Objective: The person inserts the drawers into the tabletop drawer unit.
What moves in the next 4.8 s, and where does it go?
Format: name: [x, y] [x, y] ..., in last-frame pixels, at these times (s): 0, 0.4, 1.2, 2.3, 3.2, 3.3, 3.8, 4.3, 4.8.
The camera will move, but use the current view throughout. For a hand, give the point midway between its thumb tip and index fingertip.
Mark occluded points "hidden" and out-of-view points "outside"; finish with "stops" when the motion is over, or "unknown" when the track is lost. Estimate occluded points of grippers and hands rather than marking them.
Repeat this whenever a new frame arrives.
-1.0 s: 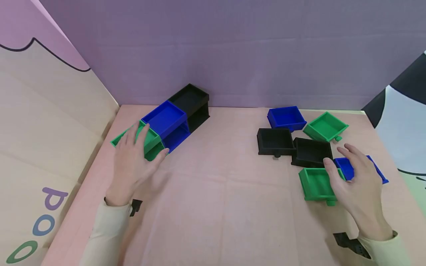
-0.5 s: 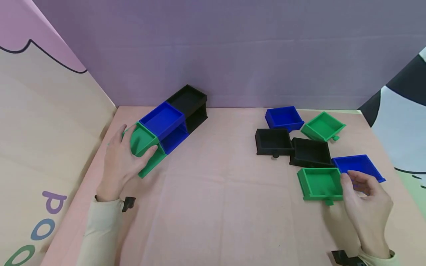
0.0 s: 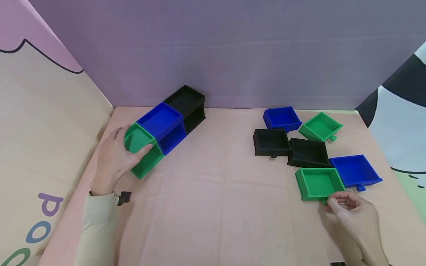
green plastic drawer: [320, 184] [321, 184] [321, 183] [286, 167] [246, 167] [242, 167] [221, 171] [203, 170] [187, 170]
right hand: [334, 194] [331, 196] [330, 195] [300, 181] [263, 178] [259, 178] [240, 181] [223, 179] [208, 178]

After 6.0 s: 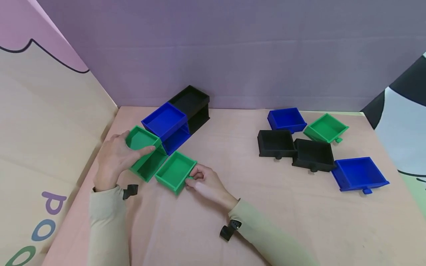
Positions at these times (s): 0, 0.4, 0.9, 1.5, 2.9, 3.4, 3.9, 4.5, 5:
green plastic drawer: [176, 172] [170, 171] [162, 171] [163, 170] [160, 169] [159, 169] [157, 168] stops
right hand: [197, 178] [191, 177] [184, 178] [185, 176] [181, 174] [181, 174] [178, 173] [177, 172] [175, 170]

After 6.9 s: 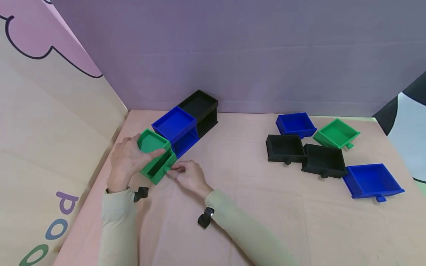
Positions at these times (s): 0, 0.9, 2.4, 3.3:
right hand: [179, 170] [188, 168] [240, 143] [278, 135]

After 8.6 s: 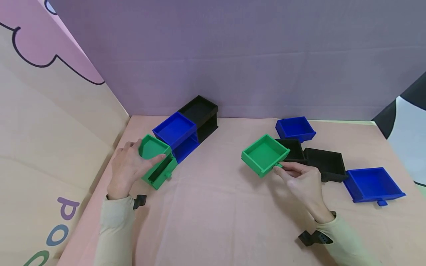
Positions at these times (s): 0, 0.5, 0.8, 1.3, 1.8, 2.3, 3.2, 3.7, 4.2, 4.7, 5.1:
green plastic drawer: [265, 155] [243, 164] [233, 168] [215, 171] [201, 173] [191, 174] [175, 173] [170, 173] [169, 174] stops
right hand: [282, 166] [262, 173] [253, 177] [236, 179] [222, 180] [212, 180] [195, 179] [190, 180] stops

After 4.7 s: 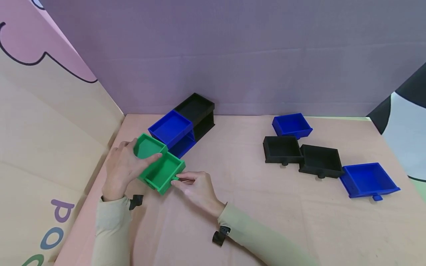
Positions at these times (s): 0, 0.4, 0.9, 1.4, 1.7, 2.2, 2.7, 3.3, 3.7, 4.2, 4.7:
green plastic drawer: [164, 172] [163, 172] [162, 172] [160, 170] stops
left hand: [159, 147] [158, 146] [159, 146] [158, 146] [158, 147] [158, 147] [158, 147] [159, 146] [159, 146] [160, 141] [167, 136]
right hand: [184, 178] [186, 178] [183, 178] [178, 173] [174, 169] [172, 169] [171, 168] [176, 168] [198, 162] [238, 162] [279, 166]

